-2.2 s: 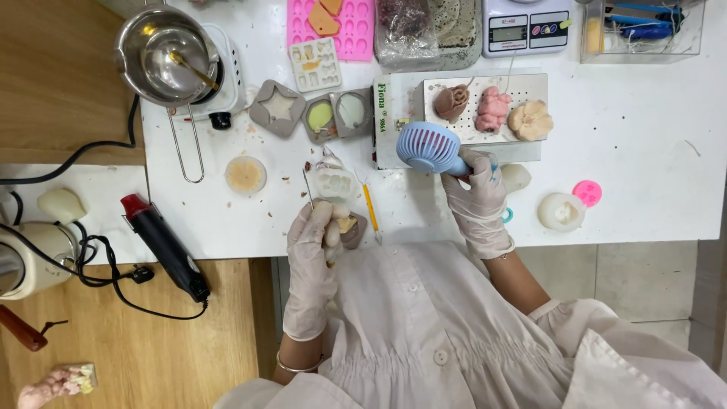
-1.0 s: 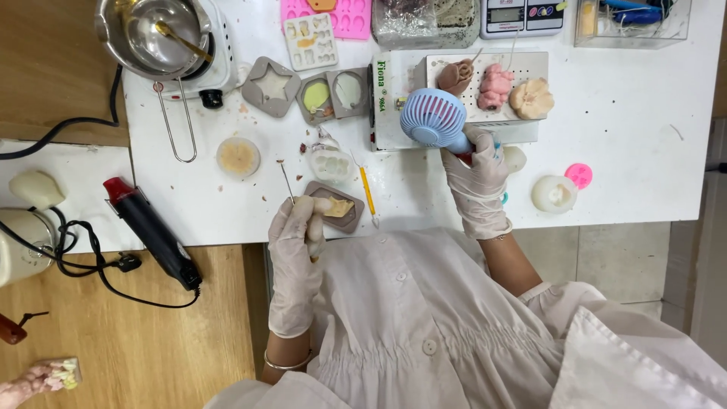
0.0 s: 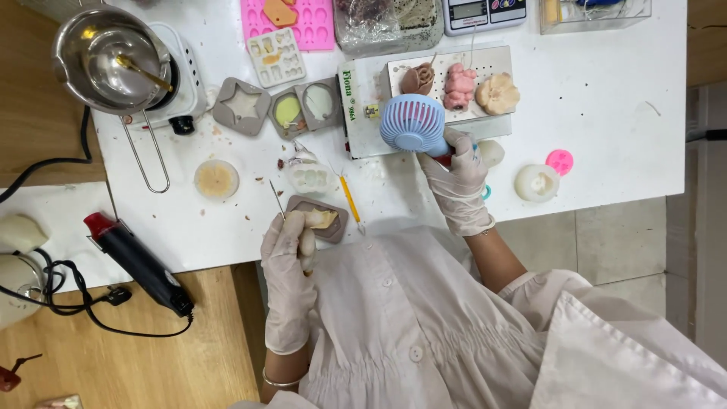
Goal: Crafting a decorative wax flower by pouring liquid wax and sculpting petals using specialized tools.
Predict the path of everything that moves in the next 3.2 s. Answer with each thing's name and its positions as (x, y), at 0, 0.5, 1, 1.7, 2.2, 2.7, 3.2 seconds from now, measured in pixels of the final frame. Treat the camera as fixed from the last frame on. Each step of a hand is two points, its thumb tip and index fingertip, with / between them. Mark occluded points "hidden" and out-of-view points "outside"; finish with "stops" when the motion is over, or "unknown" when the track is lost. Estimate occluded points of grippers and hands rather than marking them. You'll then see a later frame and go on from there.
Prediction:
blue handheld fan: (419, 127) (469, 99) (447, 84) (462, 42) (472, 17) (491, 0) outside
wooden-handled needle awl: (286, 223) (281, 222) (278, 225) (275, 228) (277, 231) (380, 63) (388, 55)
left hand: (296, 216)/(316, 221) (291, 215)/(310, 222) (288, 218)/(308, 222) (286, 220)/(304, 223) (288, 222)/(306, 226) (420, 59)/(408, 42) (426, 52)/(417, 45)
right hand: (417, 149)/(439, 135) (454, 130)/(478, 117) (469, 110)/(480, 77) (491, 78)/(499, 48) (507, 35)/(524, 32) (530, 16)/(558, 30) (520, 7)/(542, 21)

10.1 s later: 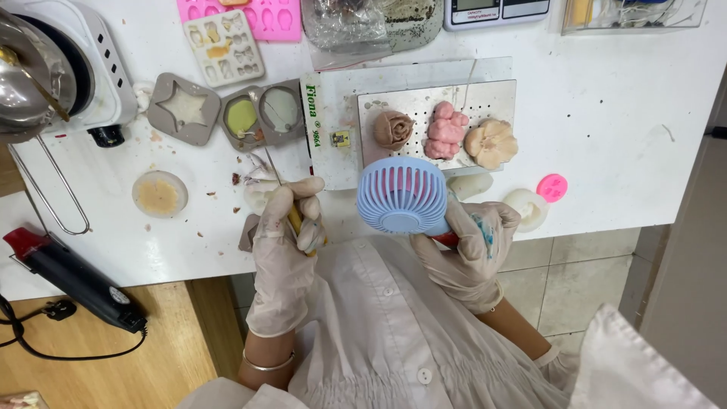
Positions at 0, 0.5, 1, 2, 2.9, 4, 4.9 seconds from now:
blue handheld fan: (409, 201) (411, 234) (397, 203) stops
wooden-handled needle awl: (291, 209) (296, 218) (364, 223) (471, 209) (450, 209) (445, 205) (443, 206)
left hand: (281, 193)/(314, 186) (281, 201)/(307, 180) (351, 215)/(352, 185) (429, 175)/(367, 66) (429, 143)/(395, 78) (427, 143)/(395, 83) (426, 144)/(395, 84)
right hand: (423, 218)/(444, 201) (422, 253)/(436, 226) (408, 223)/(417, 194) (476, 210)/(476, 181) (436, 191)/(434, 165) (432, 186)/(429, 164) (432, 184)/(426, 165)

